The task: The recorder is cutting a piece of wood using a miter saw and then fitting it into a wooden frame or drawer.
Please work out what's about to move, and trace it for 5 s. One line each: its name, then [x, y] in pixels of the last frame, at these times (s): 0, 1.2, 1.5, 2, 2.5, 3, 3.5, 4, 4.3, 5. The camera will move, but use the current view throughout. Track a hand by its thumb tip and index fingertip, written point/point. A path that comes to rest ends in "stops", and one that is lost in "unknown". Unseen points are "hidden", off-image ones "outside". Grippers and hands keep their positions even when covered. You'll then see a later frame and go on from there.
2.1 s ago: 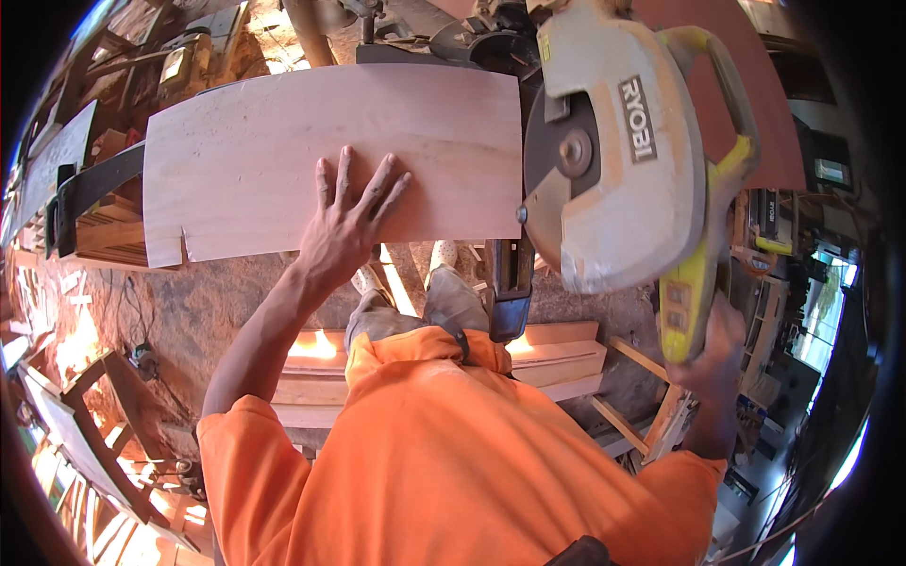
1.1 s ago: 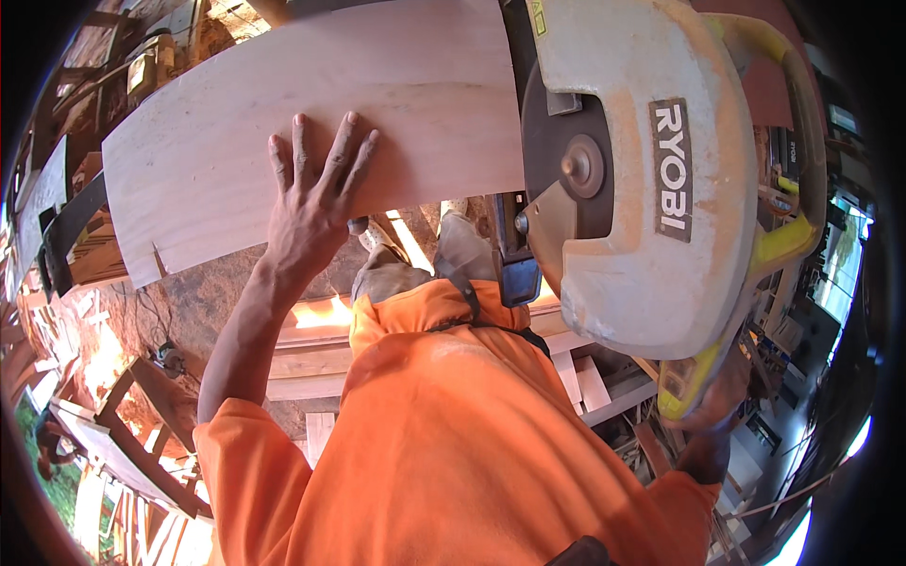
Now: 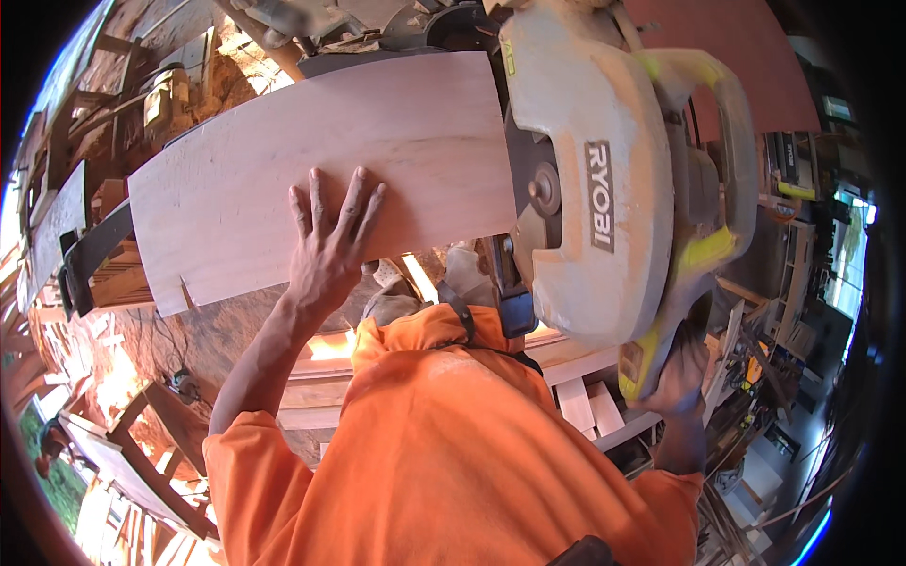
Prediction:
pale rectangular wooden board: [326, 170] [324, 171] [332, 170] [298, 177] [359, 362] [701, 277] [753, 299] [741, 265] [748, 248] [773, 263]
grey and yellow Ryobi miter saw head: [612, 195] [585, 56] [596, 60] [593, 47] [621, 17] [621, 17] [621, 17] hidden hidden hidden
left hand: [347, 247]/[379, 189] [349, 252]/[377, 197] [338, 241]/[373, 188] [264, 253]/[289, 200] [265, 412]/[292, 379] [701, 356]/[709, 301] [753, 293]/[762, 274] [736, 260]/[734, 252] [758, 245]/[754, 239] [763, 236]/[762, 233]
right hand: [615, 394]/[664, 323] [639, 248]/[666, 202] [629, 190]/[647, 153] [607, 159]/[632, 110] [629, 205]/[683, 177] [651, 339]/[632, 299] [720, 336]/[719, 328] [736, 296]/[731, 287] [738, 271]/[732, 261] [768, 287]/[767, 283]

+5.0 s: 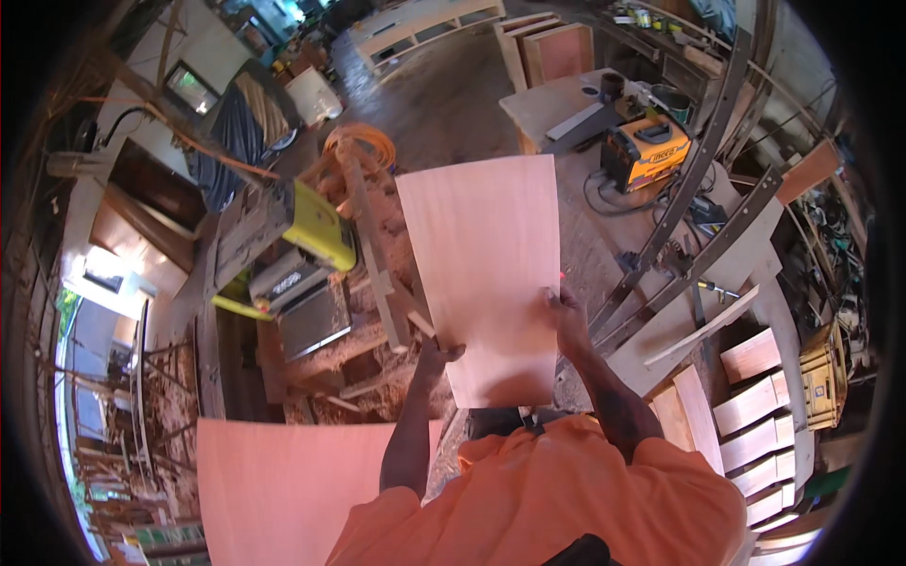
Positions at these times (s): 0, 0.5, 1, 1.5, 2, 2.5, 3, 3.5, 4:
pale rectangular wooden board: [488, 276] [461, 193] [422, 150] [435, 120] [421, 85] [408, 61] [390, 45] [398, 31] [397, 41]
left hand: [464, 346]/[455, 327] [445, 250]/[446, 244] [398, 157]/[405, 154] [427, 96]/[428, 107] [405, 92]/[409, 97] [390, 68]/[398, 71] [392, 56]/[398, 60] [391, 45]/[383, 43] [388, 46]/[388, 45]
right hand: [548, 291]/[541, 289] [514, 188]/[508, 192] [471, 133]/[466, 143] [458, 142]/[455, 154] [448, 77]/[460, 85] [423, 49]/[431, 48] [403, 29]/[409, 27] [404, 22]/[406, 19] [409, 33]/[410, 31]

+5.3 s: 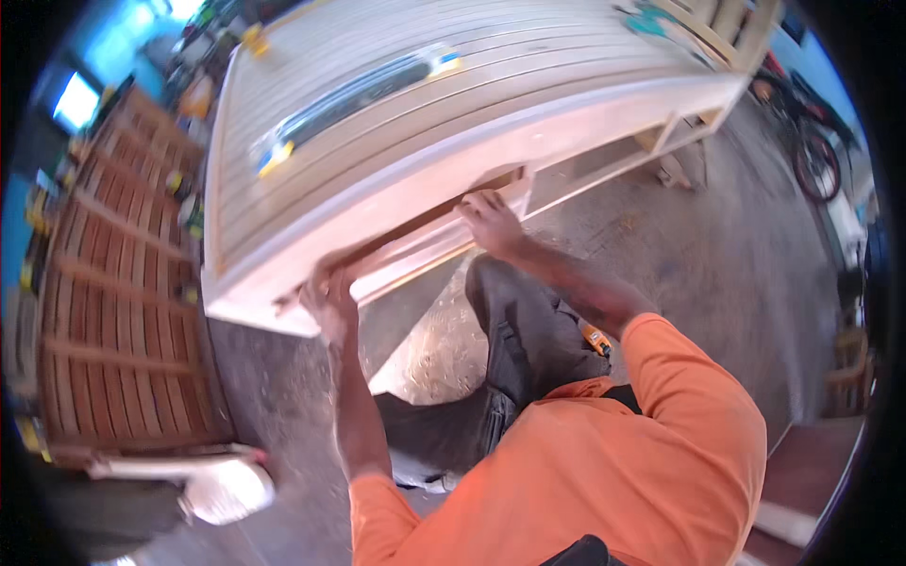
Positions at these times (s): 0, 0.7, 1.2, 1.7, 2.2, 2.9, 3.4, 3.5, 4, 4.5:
pale rectangular wooden board: [411, 252] [424, 239] [423, 252] [421, 249] [428, 246] [425, 245] [423, 248] [419, 249] [415, 248] [429, 237]
left hand: [349, 276]/[349, 269] [321, 287]/[301, 301] [331, 278]/[303, 298] [304, 295]/[286, 299] [303, 289]/[285, 299] [297, 287]/[286, 298] [299, 286]/[289, 298] [298, 289]/[288, 298] [294, 299]/[286, 296] [397, 259]/[387, 264]
right hand: [477, 220]/[467, 207] [501, 210]/[515, 190] [526, 197]/[536, 179] [529, 205]/[536, 188] [529, 205]/[536, 188] [544, 189]/[547, 185] [542, 181]/[549, 180] [540, 184]/[546, 181] [545, 188]/[547, 182] [551, 177]/[551, 171]

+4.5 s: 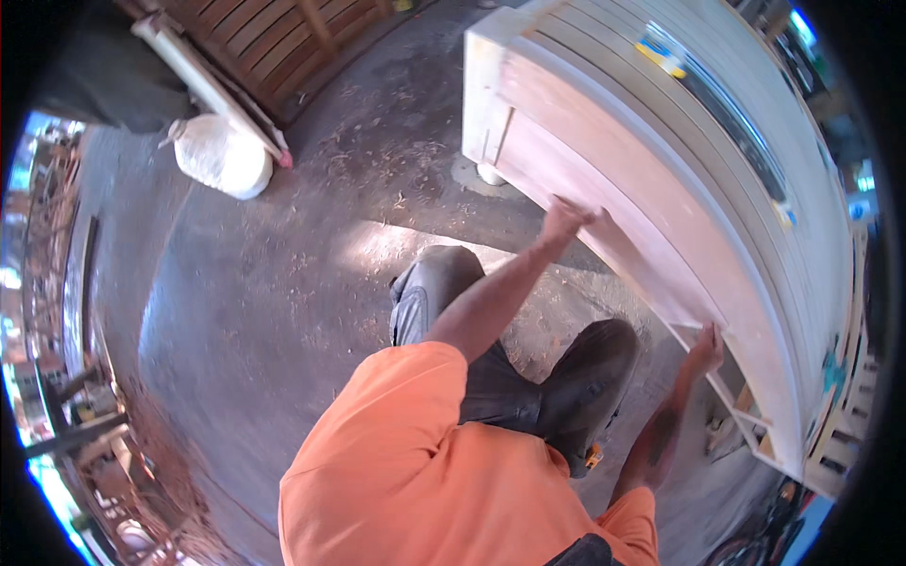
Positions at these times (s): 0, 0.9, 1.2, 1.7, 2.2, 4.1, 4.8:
pale rectangular wooden board: [619, 233] [629, 249] [628, 239] [633, 248] [600, 235] [621, 238] [624, 244]
left hand: [591, 215]/[573, 202] [532, 145]/[500, 110] [518, 125]/[486, 100] [525, 128]/[515, 120] [518, 145]/[483, 115] [554, 160]/[506, 117] [531, 145]/[493, 114]
right hand: [709, 324]/[712, 321] [707, 321]/[705, 317] [705, 317]/[703, 317] [701, 324]/[702, 326] [701, 334]/[704, 335] [691, 321]/[705, 315] [693, 314]/[715, 321]

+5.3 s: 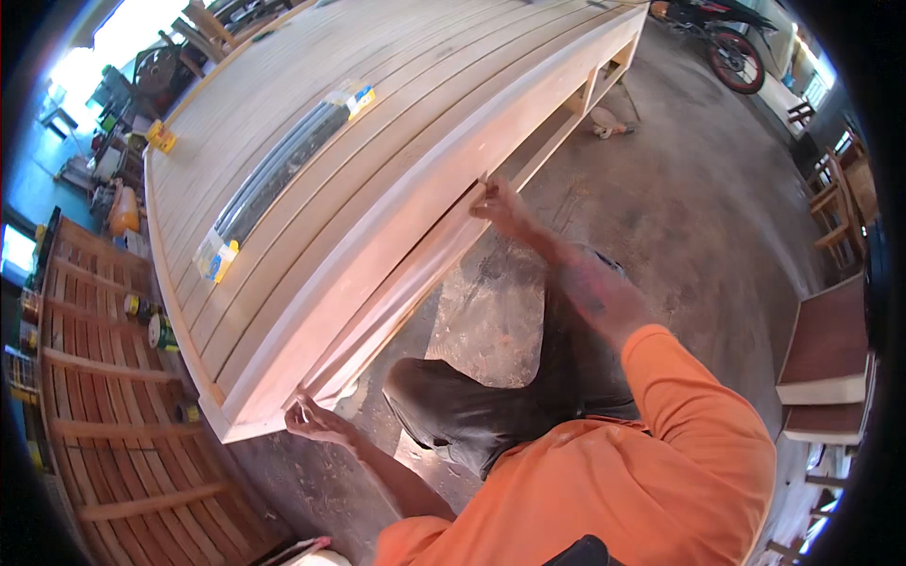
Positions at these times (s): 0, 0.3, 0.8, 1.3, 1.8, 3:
pale rectangular wooden board: [394, 297] [407, 306] [527, 179] [546, 137] [548, 137] [537, 140]
left hand: [300, 395]/[294, 406] [319, 424]/[301, 424] [446, 305]/[433, 304] [485, 205]/[468, 210] [486, 196]/[466, 201] [478, 211]/[467, 213]
right hand: [479, 210]/[485, 184] [489, 223]/[484, 203] [588, 107]/[581, 96] [595, 85]/[588, 76] [596, 89]/[590, 78] [581, 90]/[576, 82]

